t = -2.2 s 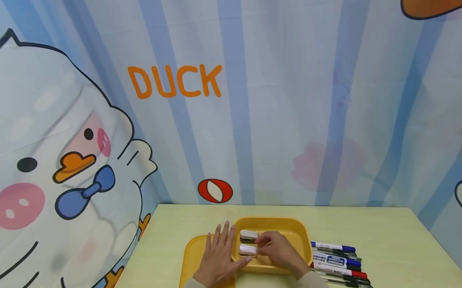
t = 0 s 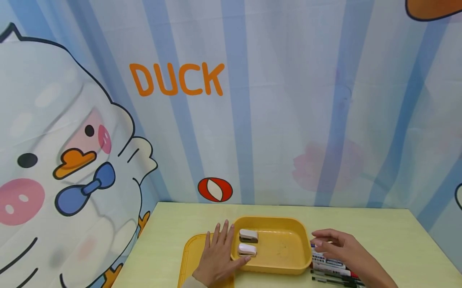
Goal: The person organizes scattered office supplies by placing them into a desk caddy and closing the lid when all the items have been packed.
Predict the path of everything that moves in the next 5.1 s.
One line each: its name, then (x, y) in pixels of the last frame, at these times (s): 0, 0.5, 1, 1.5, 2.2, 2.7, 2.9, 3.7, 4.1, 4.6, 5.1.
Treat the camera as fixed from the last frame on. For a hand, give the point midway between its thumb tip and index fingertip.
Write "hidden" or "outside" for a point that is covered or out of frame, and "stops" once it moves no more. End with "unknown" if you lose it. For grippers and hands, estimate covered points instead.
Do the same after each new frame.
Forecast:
red-capped white marker: (336, 269) (336, 269) (336, 269) (336, 269) (336, 269) (338, 271) (339, 271) (342, 271) (343, 270) (344, 269) (351, 268)
right hand: (306, 229) (324, 231) (337, 241) (346, 252) (347, 260) (350, 265) (349, 265) (352, 268) unknown

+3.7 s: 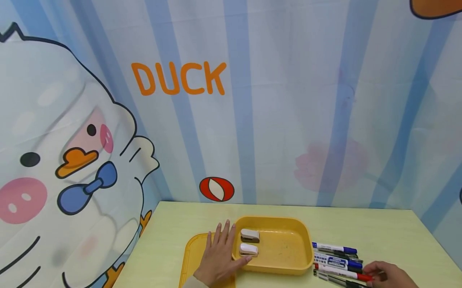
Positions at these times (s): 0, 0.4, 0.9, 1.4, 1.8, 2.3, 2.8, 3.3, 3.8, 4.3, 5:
red-capped white marker: (344, 272) (345, 271) (347, 270) (353, 269) (354, 269) (355, 269) (354, 263) (353, 257) (345, 252) (333, 247) (314, 242)

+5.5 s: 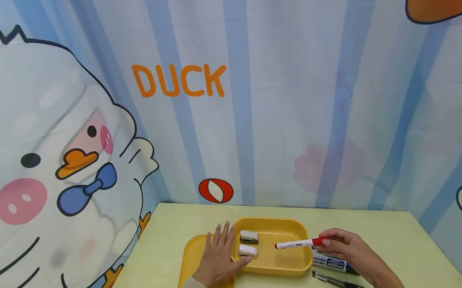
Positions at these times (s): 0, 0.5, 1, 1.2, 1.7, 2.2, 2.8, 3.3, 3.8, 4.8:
red-capped white marker: (302, 243) (294, 245) (288, 249) (287, 250) (285, 254) (284, 257) (284, 259) (285, 259) (273, 254) (273, 254)
right hand: (311, 230) (305, 231) (299, 235) (297, 236) (295, 238) (293, 241) (294, 240) (293, 239) (294, 238) (313, 233)

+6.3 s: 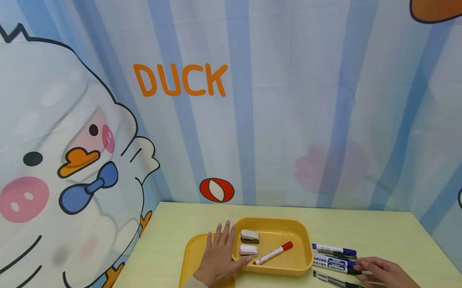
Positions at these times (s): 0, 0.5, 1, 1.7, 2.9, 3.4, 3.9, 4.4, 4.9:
right hand: (345, 252) (346, 258) (345, 258) (346, 255) (347, 268) (347, 268) (350, 260) (351, 256) (352, 250)

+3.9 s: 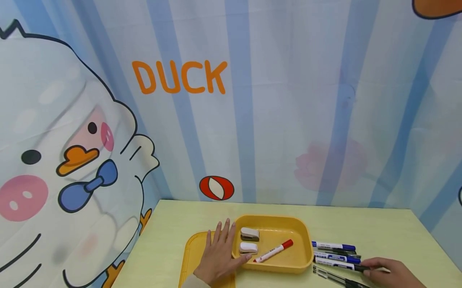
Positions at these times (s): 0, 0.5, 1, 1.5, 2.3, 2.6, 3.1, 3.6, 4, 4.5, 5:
black-capped white marker: (342, 265) (343, 264) (344, 261) (345, 252) (322, 240) (313, 241) (303, 244) (295, 245) (290, 249) (288, 252) (278, 259)
right hand: (349, 258) (351, 254) (352, 248) (355, 237) (331, 223) (323, 223) (312, 224) (305, 225) (301, 228) (297, 231) (297, 233)

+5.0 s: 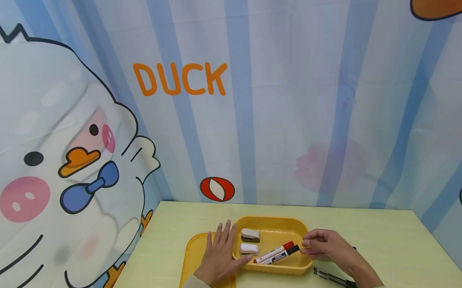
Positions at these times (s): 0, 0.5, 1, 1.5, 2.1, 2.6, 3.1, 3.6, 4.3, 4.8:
right hand: (298, 234) (308, 233) (324, 238) (335, 243) (343, 245) (348, 248) (349, 250) (347, 253) (346, 257) (349, 261)

